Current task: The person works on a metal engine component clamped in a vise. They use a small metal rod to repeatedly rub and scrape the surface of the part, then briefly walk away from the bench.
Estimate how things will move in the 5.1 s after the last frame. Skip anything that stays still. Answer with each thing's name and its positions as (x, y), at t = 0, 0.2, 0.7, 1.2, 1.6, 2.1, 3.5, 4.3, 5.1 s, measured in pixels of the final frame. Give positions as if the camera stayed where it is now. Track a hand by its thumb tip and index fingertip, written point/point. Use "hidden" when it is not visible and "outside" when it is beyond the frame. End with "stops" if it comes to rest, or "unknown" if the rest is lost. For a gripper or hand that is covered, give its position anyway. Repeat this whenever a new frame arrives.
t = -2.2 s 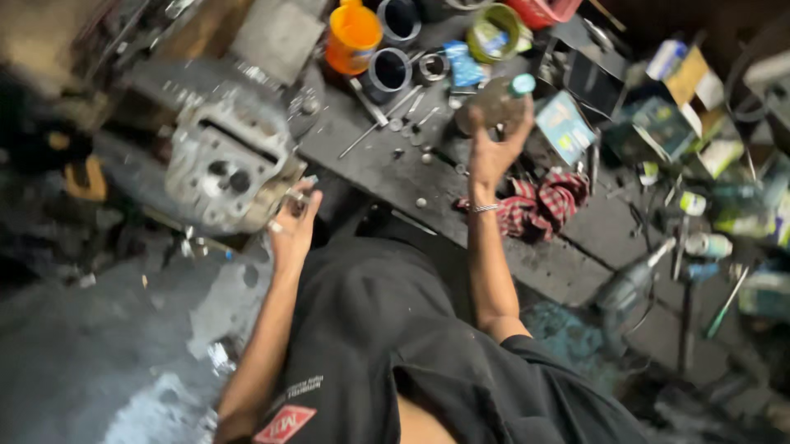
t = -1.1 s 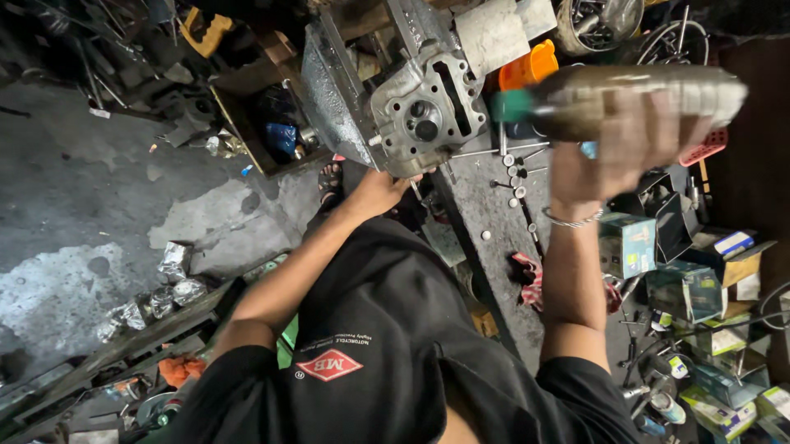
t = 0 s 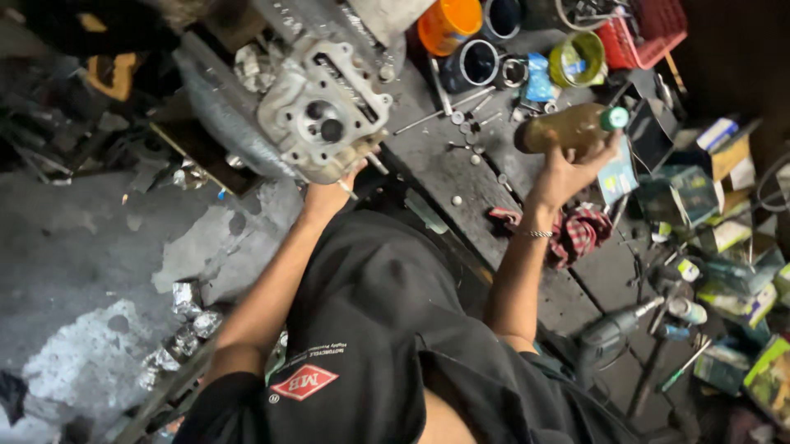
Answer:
plastic bottle of brown liquid with green cap: (568, 128) (554, 140) (547, 131) stops
thin dark rod: hidden hidden (382, 168) (377, 164) (381, 166) (387, 163) (329, 178) hidden hidden
left hand: (362, 163)/(364, 153) (364, 162)/(366, 152) (380, 165)/(381, 158) (397, 182)/(391, 175) (398, 191)/(385, 183) (390, 173)/(399, 166) (339, 200)/(344, 188) (367, 142)/(400, 141) (352, 137)/(378, 130)
right hand: (549, 135)/(618, 125) (541, 150)/(603, 131) (582, 171)/(621, 163) (434, 186)/(432, 176) (443, 173)/(437, 165) (427, 189)/(421, 185) (344, 249)/(346, 242) (373, 141)/(412, 124) (394, 108)/(436, 93)

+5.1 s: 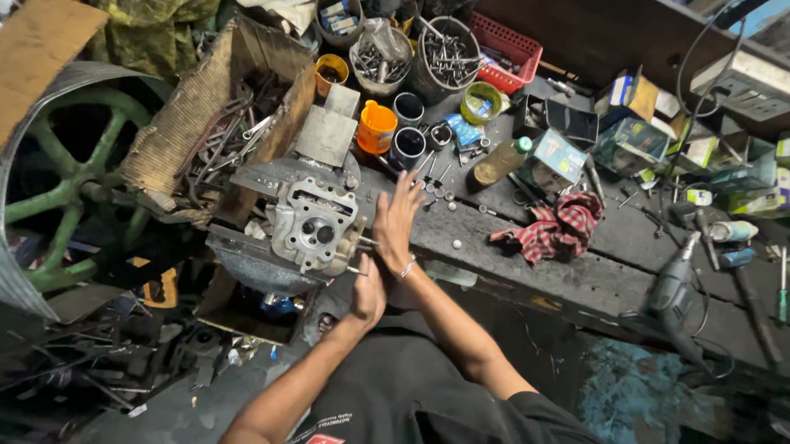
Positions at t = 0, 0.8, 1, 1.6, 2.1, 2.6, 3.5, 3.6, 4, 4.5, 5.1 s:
left hand: (362, 239)/(379, 226) (357, 239)/(370, 220) (360, 245)/(374, 216) (352, 235)/(361, 214) (352, 241)/(359, 220) (353, 239)/(360, 216) (355, 238)/(365, 217) (369, 246)/(375, 222) (359, 230)/(377, 211) (353, 242)/(370, 221) (353, 240)/(375, 229)
right hand: (379, 200)/(403, 177) (374, 203)/(398, 179) (359, 231)/(379, 199) (365, 202)/(387, 180) (372, 190)/(395, 166) (367, 202)/(388, 175) (365, 209)/(384, 182) (357, 232)/(367, 201) (359, 233)/(372, 201) (355, 233)/(368, 202) (373, 200)/(391, 179)

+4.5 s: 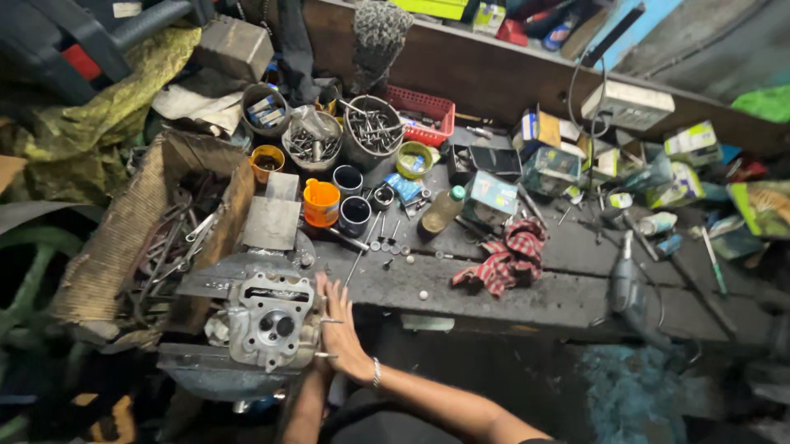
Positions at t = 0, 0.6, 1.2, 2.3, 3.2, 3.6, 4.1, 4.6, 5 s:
left hand: (319, 323)/(332, 297) (319, 321)/(339, 303) (317, 313)/(336, 291) (321, 323)/(334, 301) (324, 319)/(341, 298) (314, 314)/(331, 288) (326, 323)/(343, 304) (327, 330)/(338, 308) (303, 302)/(323, 276)
right hand: (318, 315)/(325, 281) (330, 278)/(344, 252) (322, 313)/(328, 281) (328, 278)/(343, 250) (328, 279)/(348, 249) (324, 297)/(338, 264) (327, 281)/(344, 252) (328, 278)/(343, 249) (323, 311)/(331, 279)

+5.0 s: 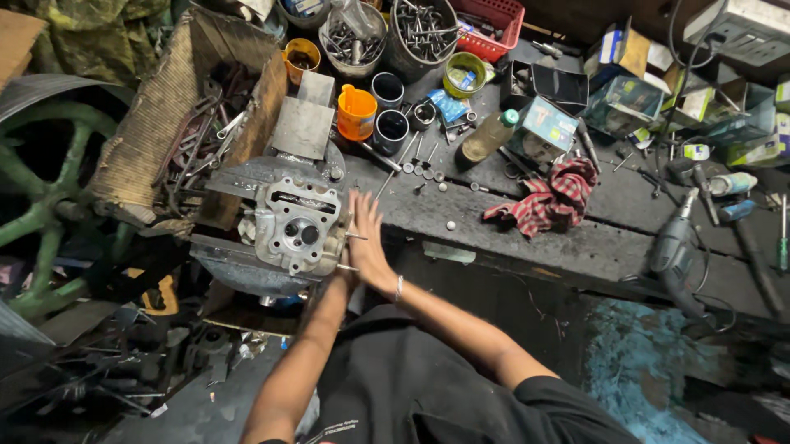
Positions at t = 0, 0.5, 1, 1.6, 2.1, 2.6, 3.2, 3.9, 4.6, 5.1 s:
left hand: (329, 213)/(351, 191) (339, 217)/(349, 193) (343, 213)/(347, 187) (343, 207)/(359, 183) (328, 209)/(344, 188) (329, 210)/(343, 189) (329, 212)/(341, 192) (344, 231)/(351, 213) (357, 245)/(370, 229) (351, 249)/(372, 235)
right hand: (348, 224)/(358, 194) (347, 234)/(356, 203) (347, 238)/(351, 204) (351, 233)/(359, 199) (347, 239)/(358, 205) (356, 223)/(357, 190) (352, 233)/(355, 207) (350, 208)/(365, 175) (363, 196)/(381, 165) (362, 195)/(372, 164)

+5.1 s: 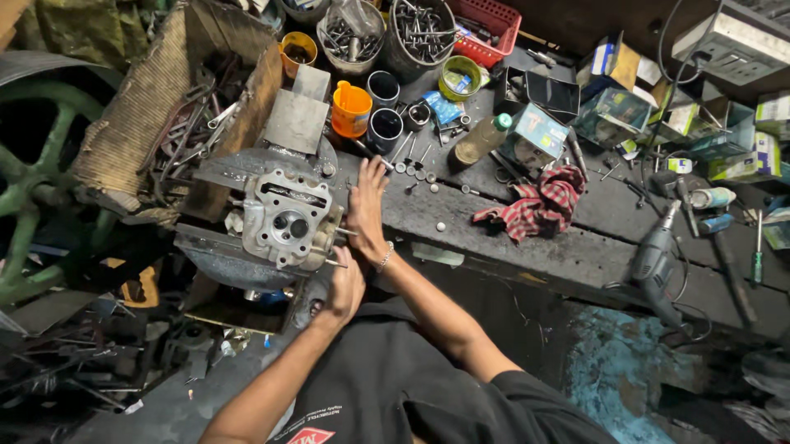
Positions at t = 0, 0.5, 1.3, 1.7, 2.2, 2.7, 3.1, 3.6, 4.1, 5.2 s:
left hand: (339, 245)/(360, 232) (339, 244)/(353, 226) (319, 214)/(337, 191) (335, 241)/(347, 221) (336, 242)/(349, 229) (339, 239)/(353, 223) (332, 225)/(340, 203) (330, 217)/(340, 199) (324, 208)/(337, 192) (325, 212)/(339, 195)
right hand: (351, 190)/(362, 160) (351, 186)/(369, 157) (331, 236)/(345, 198) (349, 193)/(368, 163) (354, 194)/(370, 164) (353, 192)/(376, 164) (336, 212)/(348, 182) (329, 227)/(344, 194) (336, 222)/(346, 191) (326, 225)/(339, 191)

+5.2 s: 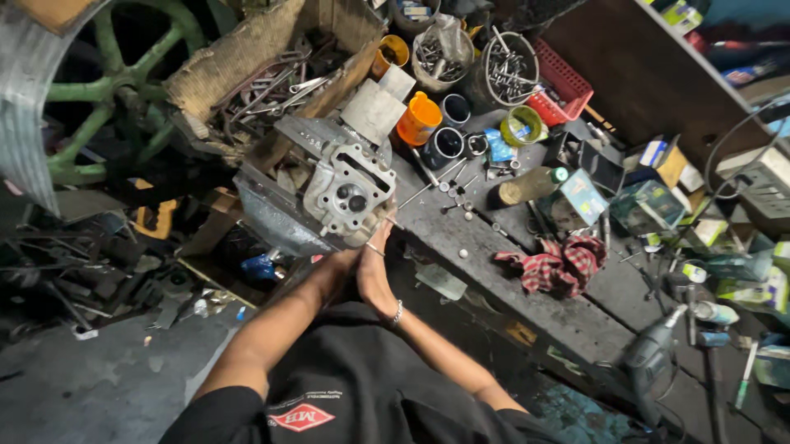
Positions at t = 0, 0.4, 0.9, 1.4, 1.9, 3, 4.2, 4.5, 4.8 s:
left hand: (368, 206)/(384, 195) (375, 220)/(388, 208) (375, 232)/(379, 215) (378, 233)/(382, 216) (374, 228)/(384, 214) (379, 228)/(384, 207) (369, 228)/(381, 213) (367, 218)/(374, 206) (372, 223)/(380, 209)
right hand: (373, 217)/(393, 190) (403, 191)/(424, 170) (413, 185)/(437, 167) (394, 186)/(422, 162) (395, 189)/(418, 168) (392, 192)/(409, 170) (391, 197)/(413, 175) (395, 205)/(417, 177) (391, 197)/(416, 174)

